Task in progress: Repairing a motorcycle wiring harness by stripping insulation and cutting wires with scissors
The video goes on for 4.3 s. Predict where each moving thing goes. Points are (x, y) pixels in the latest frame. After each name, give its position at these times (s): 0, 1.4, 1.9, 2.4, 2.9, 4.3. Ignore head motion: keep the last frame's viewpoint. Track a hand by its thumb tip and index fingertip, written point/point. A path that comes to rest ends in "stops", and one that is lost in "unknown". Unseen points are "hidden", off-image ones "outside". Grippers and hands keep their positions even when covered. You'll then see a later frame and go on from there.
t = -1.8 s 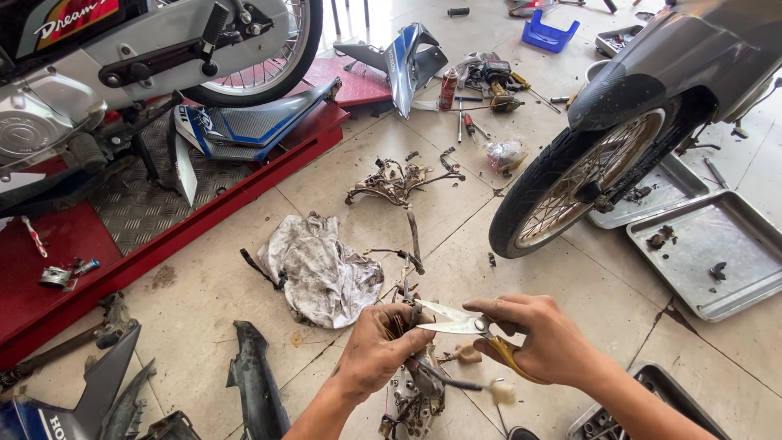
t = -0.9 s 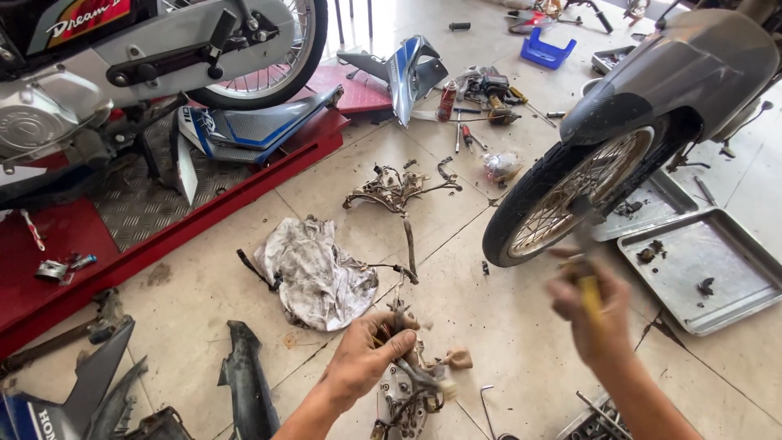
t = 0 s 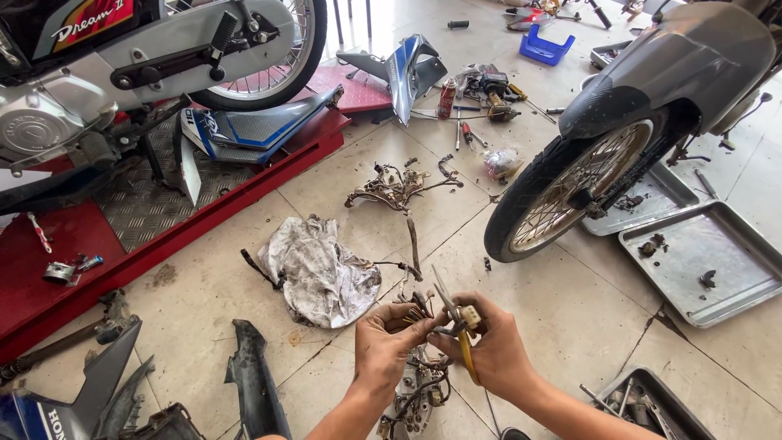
yellow-handled scissors: (461, 328) (471, 319) (476, 313) (481, 311) (483, 311) (454, 322)
left hand: (431, 325)/(416, 311) (452, 336)/(453, 318) (444, 330)/(446, 324) (434, 324)/(425, 308) (429, 329)/(415, 307) (428, 325)/(414, 304)
right hand: (430, 344)/(441, 304) (453, 334)/(461, 308) (453, 328)/(460, 305) (454, 328)/(460, 303) (455, 336)/(468, 297) (462, 336)/(444, 311)

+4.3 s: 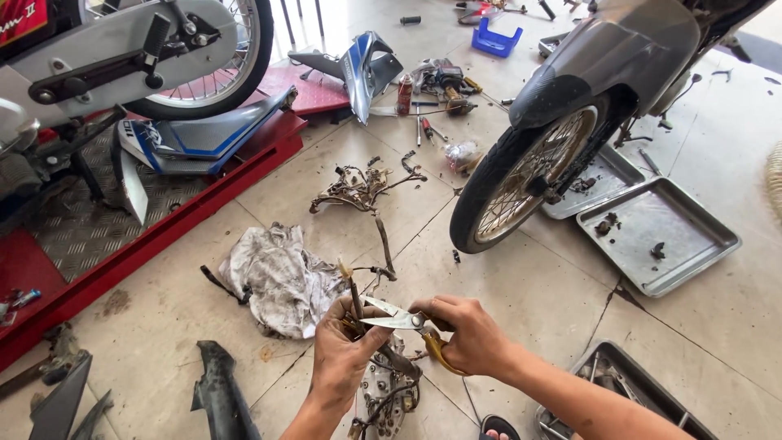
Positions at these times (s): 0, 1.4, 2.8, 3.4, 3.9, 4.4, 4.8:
yellow-handled scissors: (418, 323) (419, 319) (424, 325) (431, 334) (436, 342) (434, 352) (561, 235)
left hand: (391, 330)/(376, 309) (389, 326)/(373, 306) (392, 330)/(382, 320) (398, 332)/(387, 330) (394, 340)/(380, 319) (389, 354)/(383, 315) (371, 351)/(347, 325)
right hand: (427, 336)/(408, 313) (432, 329)/(409, 298) (422, 343)/(412, 303) (420, 361)/(408, 337) (440, 370)/(410, 350) (444, 392)/(412, 372) (535, 262)/(530, 223)

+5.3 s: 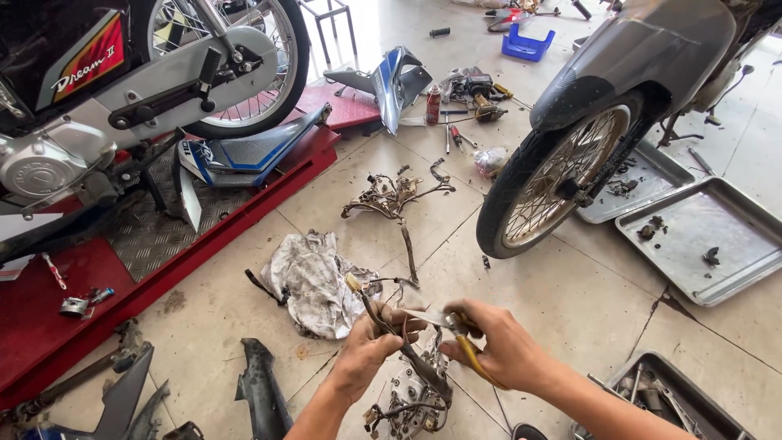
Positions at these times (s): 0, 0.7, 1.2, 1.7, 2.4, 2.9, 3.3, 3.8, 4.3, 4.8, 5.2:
yellow-handled scissors: (453, 324) (419, 321) (450, 311) (447, 314) (455, 306) (456, 304) (461, 305) (457, 309) (453, 319) stops
motorcycle wiring harness: (397, 320) (408, 324) (416, 314) (424, 320) (415, 321) (413, 319) (419, 328) (419, 329) (411, 333) stops
left hand: (401, 345)/(396, 320) (416, 350)/(425, 289) (408, 320)/(376, 288) (435, 323)/(424, 290) (425, 337)/(421, 317) (422, 331)/(418, 312) (426, 336)/(423, 333) (421, 329)/(426, 319) stops
right hand: (435, 351)/(442, 321) (423, 339)/(420, 321) (420, 322)/(433, 311) (425, 324)/(427, 305) (425, 327)/(437, 313) (424, 326)/(439, 315) (425, 327)/(440, 314) (438, 338)/(440, 290) (442, 350)/(438, 299) (471, 328)/(441, 304) (471, 324)/(444, 304)

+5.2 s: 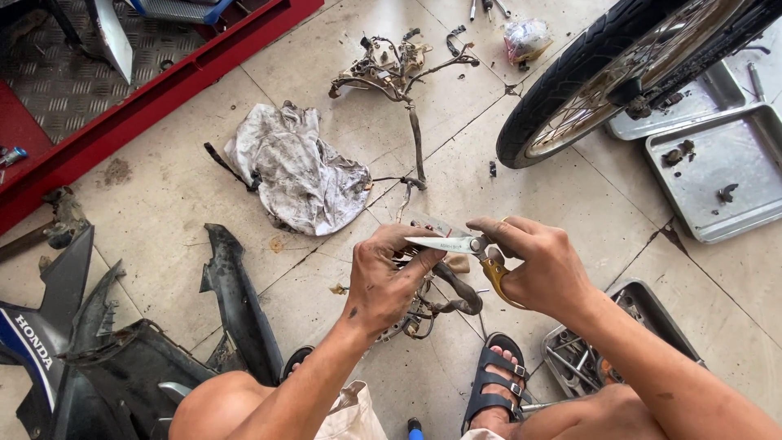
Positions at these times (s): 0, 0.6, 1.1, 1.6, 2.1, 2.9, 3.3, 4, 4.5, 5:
yellow-handled scissors: (478, 247) (476, 247) (475, 254) (483, 267) (484, 264) (493, 276) (505, 267) (487, 257) (486, 267) (555, 231)
motorcycle wiring harness: (434, 262) (434, 262) (434, 265) (433, 270) (433, 274) (433, 279) (433, 282) (432, 276) (429, 274) (432, 267)
left hand: (444, 246)/(443, 243) (445, 249)/(446, 242) (448, 250)/(450, 245) (445, 258)/(452, 255) (445, 267)/(456, 262) (447, 277)/(455, 272) (445, 283)/(455, 283) (442, 264)/(449, 260) (436, 259)/(453, 256) (444, 274)/(453, 244)
right hand: (496, 251)/(471, 224) (495, 249)/(468, 219) (476, 267)/(455, 236) (489, 291)/(459, 259) (481, 282)/(463, 249) (492, 304)/(459, 276) (506, 310)/(472, 291) (479, 276)/(470, 245) (473, 299)/(459, 262) (508, 244)/(512, 207)

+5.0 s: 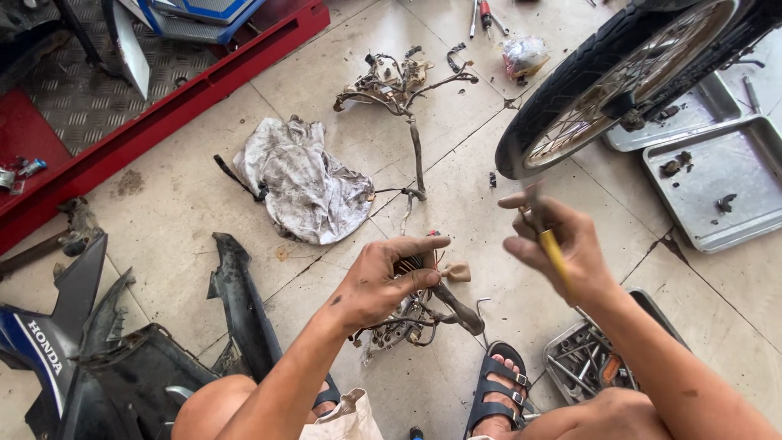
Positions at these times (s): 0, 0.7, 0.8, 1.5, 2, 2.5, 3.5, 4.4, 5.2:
yellow-handled scissors: (544, 232) (488, 250) (491, 241) (490, 239) (478, 240) (495, 236) (483, 242) (488, 240) (478, 246)
motorcycle wiring harness: (428, 266) (431, 247) (432, 249) (439, 228) (432, 226) (404, 221) (430, 237) stops
left hand: (439, 273)/(447, 245) (426, 242)/(411, 217) (427, 242)/(407, 218) (433, 234)/(426, 222) (423, 227)/(417, 219) (379, 206)/(366, 198) (443, 244)/(428, 231) (445, 243)/(427, 228) (449, 249)/(428, 233)
right hand: (500, 245)/(504, 210) (457, 280)/(470, 248) (456, 276)/(473, 247) (444, 267)/(457, 239) (442, 260)/(447, 237) (467, 244)/(490, 227) (458, 259)/(470, 226) (472, 267)/(491, 226) (499, 261)/(478, 230)

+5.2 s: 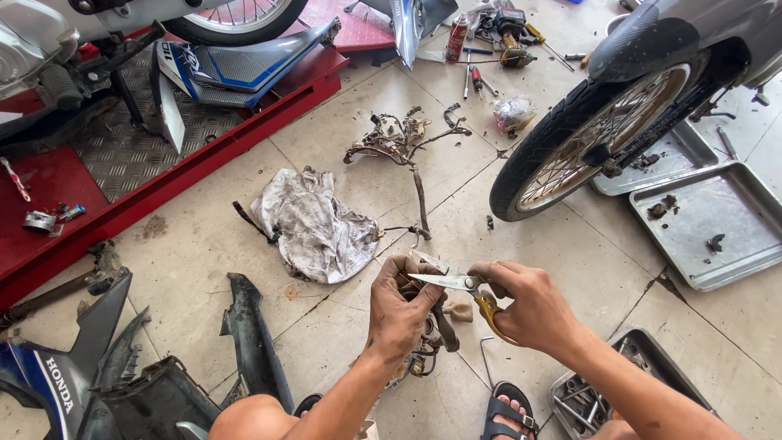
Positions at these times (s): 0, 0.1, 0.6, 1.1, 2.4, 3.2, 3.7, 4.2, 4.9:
yellow-handled scissors: (470, 285) (471, 285) (470, 285) (471, 287) (474, 297) (467, 302) (472, 296) (472, 294) (467, 298)
left hand: (443, 287)/(423, 272) (443, 287)/(424, 273) (440, 287)/(420, 276) (443, 289)/(422, 280) (448, 295)/(435, 281) (449, 301)/(439, 290) (432, 298)/(427, 256) (448, 293)/(451, 291) (441, 300)/(445, 295)
right hand: (491, 299)/(469, 270) (489, 293)/(468, 270) (487, 295)/(468, 270) (490, 294)/(469, 270) (470, 319)/(464, 301) (462, 332)/(452, 301) (459, 320)/(454, 296) (464, 312)/(463, 288) (457, 317)/(458, 287)

